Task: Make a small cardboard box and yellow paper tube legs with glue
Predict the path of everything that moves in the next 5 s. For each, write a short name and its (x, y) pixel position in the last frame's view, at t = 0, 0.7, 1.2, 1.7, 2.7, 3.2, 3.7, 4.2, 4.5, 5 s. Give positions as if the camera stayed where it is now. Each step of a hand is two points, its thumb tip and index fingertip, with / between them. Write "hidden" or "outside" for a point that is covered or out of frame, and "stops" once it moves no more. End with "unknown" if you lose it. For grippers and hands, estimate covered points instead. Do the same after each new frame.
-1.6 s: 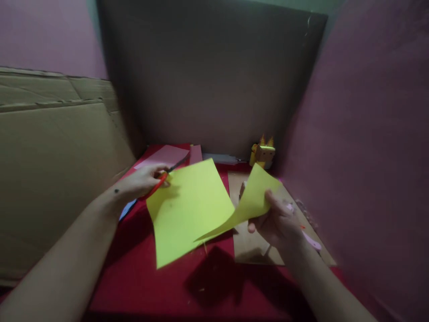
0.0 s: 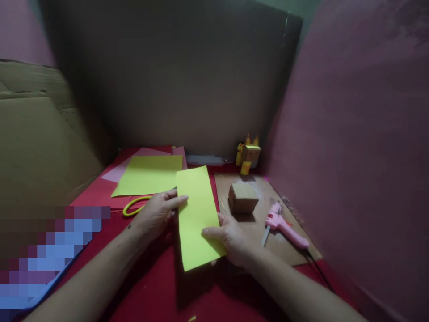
narrow yellow paper piece: (199, 216) (192, 219) (207, 208) (209, 202) (209, 187) (208, 201) (209, 210) stops
left hand: (192, 199)/(192, 194) (194, 210)/(197, 201) (182, 205)/(182, 208) (197, 216)/(201, 216) (200, 211)/(202, 214) (201, 220)/(199, 199) (206, 225)/(209, 219) (204, 229)/(205, 227) (203, 229)/(203, 226) (206, 231)/(203, 220)
right hand: (198, 238)/(193, 222) (205, 245)/(196, 236) (216, 219)/(215, 217) (217, 214)/(214, 210) (213, 222)/(220, 217) (217, 210)/(224, 214) (213, 218)/(219, 217) (205, 236)/(207, 218) (204, 230)/(206, 221) (209, 226)/(210, 227)

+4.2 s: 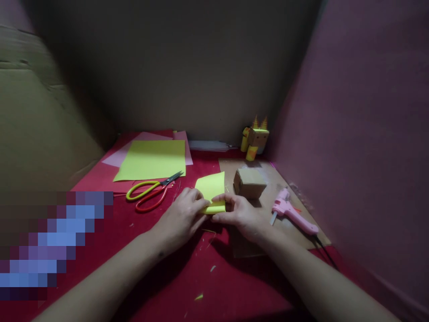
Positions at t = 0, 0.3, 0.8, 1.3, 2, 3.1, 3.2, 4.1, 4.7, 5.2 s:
narrow yellow paper piece: (212, 192) (213, 192) (213, 193) (219, 185) (213, 181) stops
left hand: (209, 213)/(210, 211) (208, 213)/(208, 210) (211, 216)/(208, 204) (209, 200)/(206, 202) (207, 193)/(203, 194) (207, 198)/(205, 202) (208, 198)/(206, 201) (211, 196)/(206, 200) (214, 198)/(209, 206) (218, 201)/(211, 206)
right hand: (210, 220)/(212, 202) (209, 215)/(211, 205) (214, 210)/(215, 211) (222, 198)/(227, 198) (223, 197)/(222, 197) (222, 198)/(224, 201) (222, 198)/(224, 200) (213, 211)/(218, 201) (215, 206)/(219, 200) (218, 201)/(220, 204)

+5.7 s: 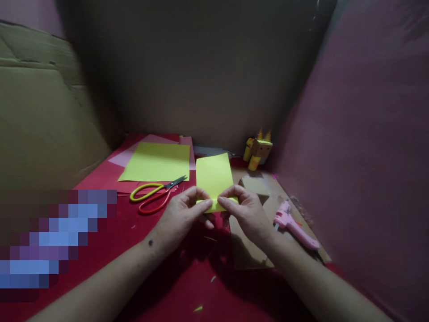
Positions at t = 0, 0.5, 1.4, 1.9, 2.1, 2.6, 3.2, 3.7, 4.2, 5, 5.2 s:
narrow yellow paper piece: (215, 182) (213, 187) (216, 187) (219, 190) (219, 193) (217, 196) (223, 195) (219, 194) (220, 198) (223, 196) (224, 195)
left hand: (215, 200)/(209, 202) (212, 199)/(208, 203) (218, 205)/(210, 209) (215, 205)/(215, 200) (214, 202)/(209, 187) (214, 199)/(213, 198) (221, 206)/(219, 200) (216, 201)/(216, 195) (221, 205)/(220, 203) (203, 192)/(199, 184) (190, 197)/(199, 197)
right hand: (216, 198)/(223, 202) (214, 204)/(218, 203) (222, 203)/(228, 202) (220, 204)/(226, 207) (222, 202)/(225, 201) (221, 203)/(219, 192) (226, 196)/(224, 192) (220, 205)/(221, 191) (221, 202)/(224, 194) (224, 199)/(225, 197) (226, 198)/(227, 194)

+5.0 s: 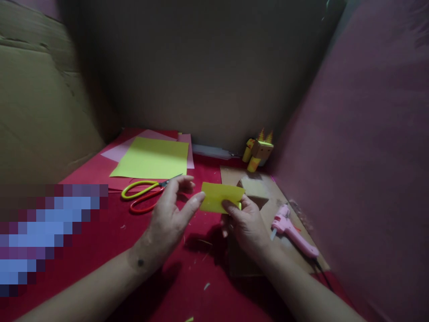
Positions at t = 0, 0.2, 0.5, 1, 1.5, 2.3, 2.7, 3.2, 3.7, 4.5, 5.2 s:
narrow yellow paper piece: (221, 198) (223, 196) (223, 196) (225, 195) (226, 195) (217, 205) (218, 205) (216, 210) (213, 212) (213, 214) (216, 221)
left hand: (200, 192)/(197, 183) (186, 197)/(196, 198) (198, 191)/(195, 182) (203, 204)/(204, 201) (207, 208)/(204, 193) (209, 204)/(214, 204) (212, 205)/(215, 202) (214, 203)/(212, 207) (214, 207)/(212, 207) (218, 220)/(213, 186) unknown
right hand: (223, 201)/(223, 198) (225, 200)/(226, 196) (225, 198)/(227, 198) (228, 196)/(229, 195) (229, 195)/(230, 196) (215, 218)/(220, 198) (221, 205)/(223, 204) (213, 218)/(211, 207) (211, 219)/(208, 212) (211, 219)/(211, 224) (213, 214)/(207, 219)

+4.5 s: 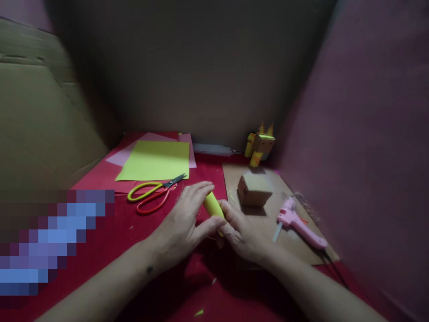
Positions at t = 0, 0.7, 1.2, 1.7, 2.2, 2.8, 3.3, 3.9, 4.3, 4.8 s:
narrow yellow paper piece: (215, 210) (219, 217) (217, 217) (216, 215) (214, 218) (218, 224) (222, 221) (218, 218) (217, 220) (220, 230)
right hand: (213, 215)/(214, 220) (215, 210)/(210, 215) (214, 221)/(211, 214) (219, 217)/(207, 207) (220, 223)/(206, 220) (205, 262)/(197, 226) (207, 239)/(212, 237) (200, 238)/(201, 213) (196, 244)/(209, 243) (203, 267)/(214, 257)

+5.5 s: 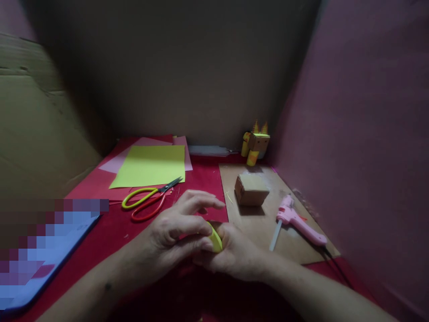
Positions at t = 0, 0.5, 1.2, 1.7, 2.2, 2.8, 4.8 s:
narrow yellow paper piece: (214, 238) (213, 232) (212, 230) (205, 231) (202, 226) (197, 219) (181, 197)
left hand: (213, 239)/(216, 249) (216, 241)/(216, 245) (215, 230)/(208, 243) (207, 215)/(200, 229) (205, 211)/(204, 215) (205, 207)/(196, 219) (180, 183)/(177, 192)
right hand: (196, 264)/(203, 255) (198, 247)/(207, 240) (197, 246)/(205, 246) (201, 248)/(195, 236) (201, 253)/(191, 227) (208, 230)/(201, 228) unknown

